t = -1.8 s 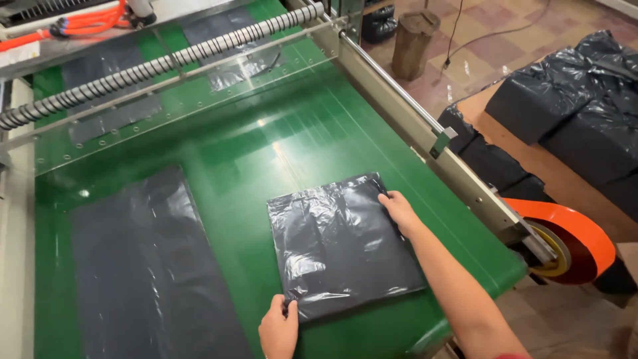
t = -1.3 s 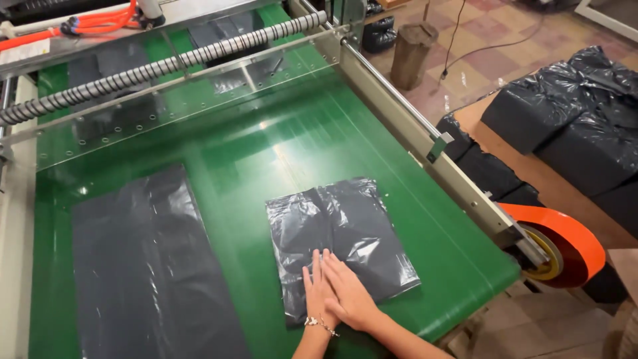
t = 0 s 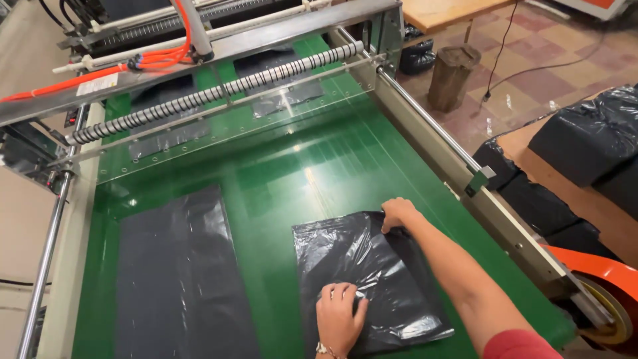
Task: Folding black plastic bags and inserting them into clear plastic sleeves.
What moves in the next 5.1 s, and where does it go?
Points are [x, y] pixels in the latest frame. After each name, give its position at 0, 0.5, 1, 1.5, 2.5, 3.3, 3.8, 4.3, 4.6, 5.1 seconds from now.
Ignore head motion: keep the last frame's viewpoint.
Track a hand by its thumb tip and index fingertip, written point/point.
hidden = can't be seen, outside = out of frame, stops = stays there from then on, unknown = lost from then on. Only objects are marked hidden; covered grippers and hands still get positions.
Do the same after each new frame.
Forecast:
black plastic bag stack: [367, 281] [368, 309] [370, 314] [375, 317] [375, 339] [397, 328] [395, 322] stops
black plastic bag stack: [181, 284] [181, 284] [181, 284] [181, 284] [181, 284] [181, 284] [147, 356] outside outside outside
left hand: [365, 300]/[356, 291] [281, 274]/[313, 289] [304, 298]/[296, 291] [386, 321]/[374, 287] outside [361, 314]/[349, 318] outside outside outside outside
right hand: [383, 234]/[387, 214] [429, 302]/[418, 296] [438, 346]/[424, 326] [355, 313]/[356, 281] outside [434, 349]/[429, 344] outside outside outside outside

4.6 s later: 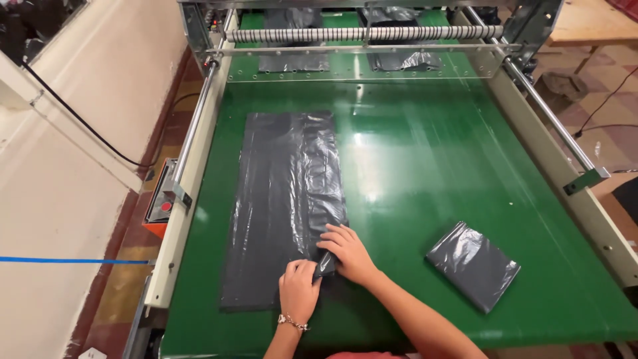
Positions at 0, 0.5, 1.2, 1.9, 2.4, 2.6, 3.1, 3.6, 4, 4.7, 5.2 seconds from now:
black plastic bag stack: [287, 204] [285, 207] [285, 208] [302, 242] [309, 208] [309, 203] [307, 195] [306, 206] [304, 206] [303, 204] [303, 210]
left hand: [320, 280]/[317, 269] [324, 288]/[313, 272] [307, 284]/[310, 265] [246, 340]/[253, 331] [241, 165]/[249, 167] [252, 194]/[254, 199] [266, 213]/[263, 220] [265, 215]/[257, 233] [269, 213]/[280, 225] [259, 257]/[246, 263] [266, 263]/[259, 270]
right hand: [333, 256]/[318, 246] [341, 271]/[342, 264] [321, 258]/[323, 227] [364, 302]/[358, 304] [348, 180]/[348, 171] [339, 180]/[349, 175] [344, 174]/[344, 171] [338, 164]/[339, 168] [338, 168]/[333, 163] [364, 239]/[374, 222] [358, 243]/[369, 223]

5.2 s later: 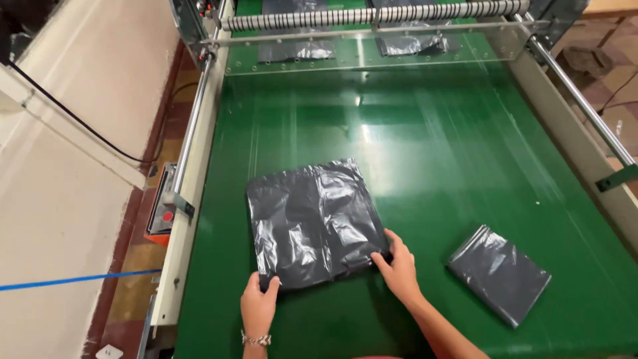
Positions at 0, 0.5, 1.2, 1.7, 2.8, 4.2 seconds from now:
black plastic bag stack: [314, 224] [313, 238] [310, 237] [318, 238] [321, 269] [347, 308]
left hand: [276, 279]/[269, 286] [276, 299]/[257, 297] [329, 252]/[322, 232] [321, 238]/[315, 230] [273, 266]/[252, 250] [349, 325]/[344, 325]
right hand: [374, 255]/[385, 232] [379, 267]/[388, 244] [326, 245]/[318, 224] [336, 189]/[338, 172] [384, 282]/[378, 276] outside/[335, 350]

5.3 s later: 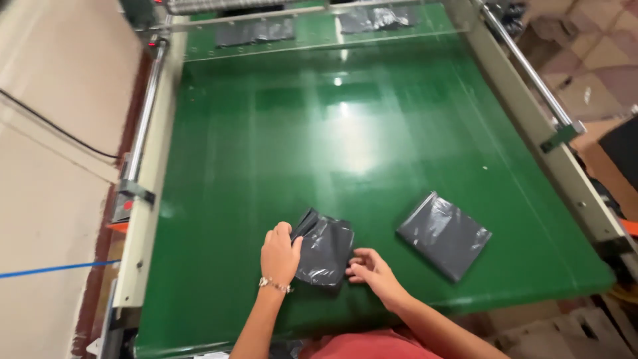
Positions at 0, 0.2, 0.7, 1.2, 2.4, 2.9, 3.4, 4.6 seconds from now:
black plastic bag stack: [323, 249] [365, 243] [454, 231] [459, 220] [350, 250] [342, 248] [333, 246] [362, 278]
clear plastic sleeve: hidden hidden hidden hidden hidden outside outside [296, 209]
left hand: [301, 239]/[289, 234] [357, 249]/[353, 235] [432, 208]/[423, 199] [445, 217]/[431, 191] [217, 346]/[221, 347] outside outside [320, 241]/[317, 236]
right hand: [352, 266]/[354, 252] [374, 254]/[393, 217] [471, 235]/[485, 220] [442, 242]/[451, 214] [350, 234]/[356, 229] unknown

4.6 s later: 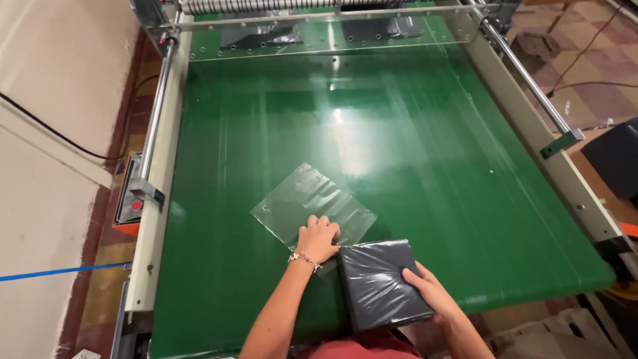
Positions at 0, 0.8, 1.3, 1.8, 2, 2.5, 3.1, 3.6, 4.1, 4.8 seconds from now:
black plastic bag stack: [384, 282] [395, 270] [350, 279] [343, 280] [345, 280] [356, 275] [331, 240] [325, 237] [301, 231] [290, 248]
clear plastic sleeve: [313, 213] [312, 211] [312, 215] [312, 215] [313, 214] [319, 219] [298, 212] [292, 213] [277, 224] [280, 241]
left hand: [337, 246]/[334, 240] [339, 226]/[339, 233] [356, 233]/[353, 235] [352, 226]/[349, 231] [353, 225]/[350, 227] [371, 239]/[369, 241] [313, 239]/[313, 229] [310, 241]/[314, 228] [318, 246]/[320, 228] [346, 251]/[340, 252]
right hand: [403, 271]/[397, 261] [414, 260]/[411, 252] [363, 272]/[366, 254] [356, 269]/[358, 246] [357, 269]/[357, 246] [363, 260]/[369, 253] [361, 248]/[356, 233] [346, 239]/[346, 234] [334, 230]/[334, 230] [333, 241]/[329, 239]

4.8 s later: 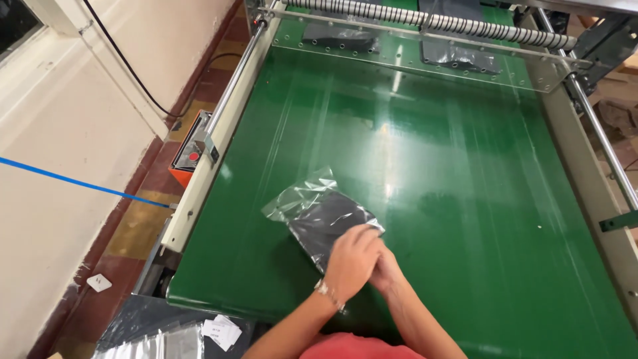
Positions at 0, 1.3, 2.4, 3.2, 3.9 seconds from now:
black plastic bag stack: [329, 227] [288, 224] [288, 224] [294, 221] [289, 220]
clear plastic sleeve: [321, 219] [299, 232] [299, 232] [304, 230] [292, 221]
small white paper label: hidden [209, 328] [208, 333] [379, 274] [301, 215]
left hand: [382, 246]/[375, 246] [214, 335]/[206, 340] [193, 340]/[192, 334] [333, 261]/[325, 256] [327, 260]/[324, 261]
right hand: [365, 239]/[362, 235] [360, 251]/[357, 237] [321, 286]/[314, 270] [384, 271]/[383, 275] [311, 233]/[308, 218]

